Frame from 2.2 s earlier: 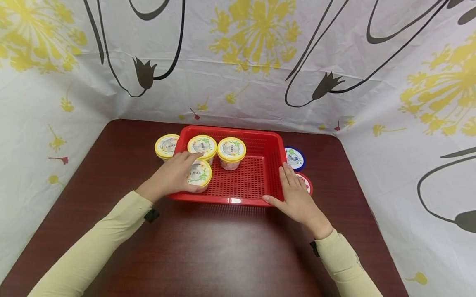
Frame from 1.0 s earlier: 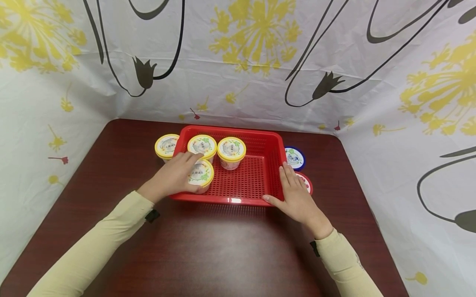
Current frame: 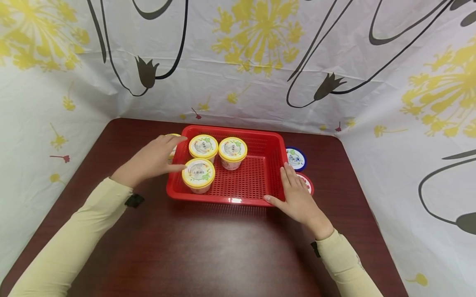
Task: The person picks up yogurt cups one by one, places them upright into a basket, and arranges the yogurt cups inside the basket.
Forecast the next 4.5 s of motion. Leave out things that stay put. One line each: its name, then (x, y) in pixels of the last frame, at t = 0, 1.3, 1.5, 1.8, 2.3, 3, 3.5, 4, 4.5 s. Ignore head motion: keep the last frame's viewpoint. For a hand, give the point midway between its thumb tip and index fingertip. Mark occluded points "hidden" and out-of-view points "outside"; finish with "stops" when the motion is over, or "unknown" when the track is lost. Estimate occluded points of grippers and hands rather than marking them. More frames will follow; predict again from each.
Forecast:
yellow-lidded yogurt cup: (172, 150) (172, 150) (172, 150) (171, 148) (171, 148) (167, 148) (161, 147) (156, 140) (162, 134)
left hand: (188, 155) (174, 141) (175, 142) (173, 143) (174, 145) (171, 142) (164, 138) (159, 129) (165, 121)

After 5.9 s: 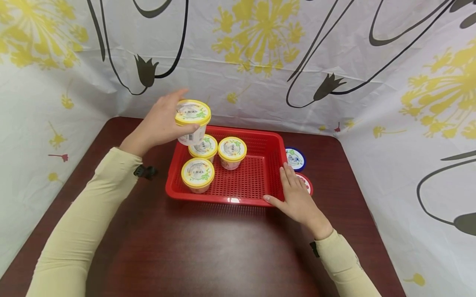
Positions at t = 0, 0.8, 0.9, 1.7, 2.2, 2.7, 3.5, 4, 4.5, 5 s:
yellow-lidded yogurt cup: (192, 120) (210, 129) (211, 131) (225, 152) (230, 164) (232, 166) (230, 173) (230, 177) stops
left hand: (197, 108) (215, 120) (218, 123) (232, 148) (239, 159) (242, 163) (239, 169) (238, 173) stops

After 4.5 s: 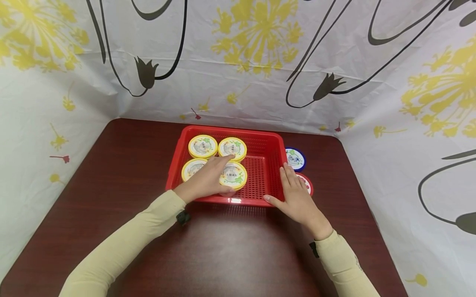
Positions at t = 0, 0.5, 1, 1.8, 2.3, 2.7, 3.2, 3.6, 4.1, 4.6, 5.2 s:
red-lidded yogurt cup: (304, 185) (304, 185) (304, 185) (304, 185) (304, 185) (304, 185) (304, 185) (296, 186) (298, 188) (306, 186) (311, 167)
left hand: (239, 173) (237, 174) (235, 172) (188, 162) (186, 177) unknown

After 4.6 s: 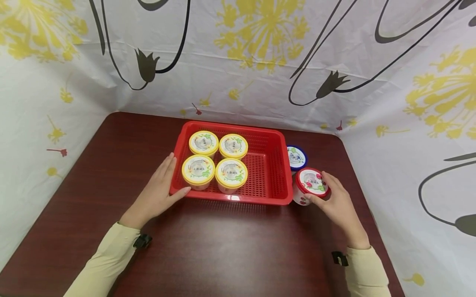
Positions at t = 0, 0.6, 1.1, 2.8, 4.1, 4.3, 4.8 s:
red-lidded yogurt cup: (309, 186) (316, 167) (298, 153) (266, 149) (261, 152) stops
right hand: (319, 183) (326, 164) (309, 147) (273, 146) (268, 150) (268, 151) (271, 147)

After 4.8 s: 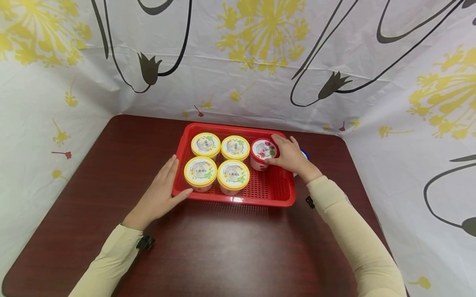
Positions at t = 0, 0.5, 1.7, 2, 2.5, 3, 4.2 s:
blue-lidded yogurt cup: (304, 157) (304, 157) (304, 157) (298, 160) (298, 160) (300, 161) (311, 149)
right hand: (273, 148) (286, 141) (308, 155) (305, 159) (303, 159) (306, 156) (319, 141)

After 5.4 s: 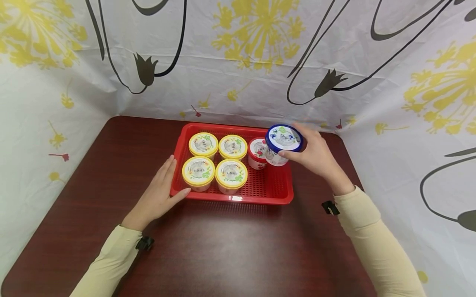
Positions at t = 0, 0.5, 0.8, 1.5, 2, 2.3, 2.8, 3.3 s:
blue-lidded yogurt cup: (282, 144) (275, 155) (272, 160) (268, 169) (266, 174) (265, 176) (264, 178) hidden
right hand: (291, 139) (283, 151) (280, 158) (275, 169) (272, 175) stops

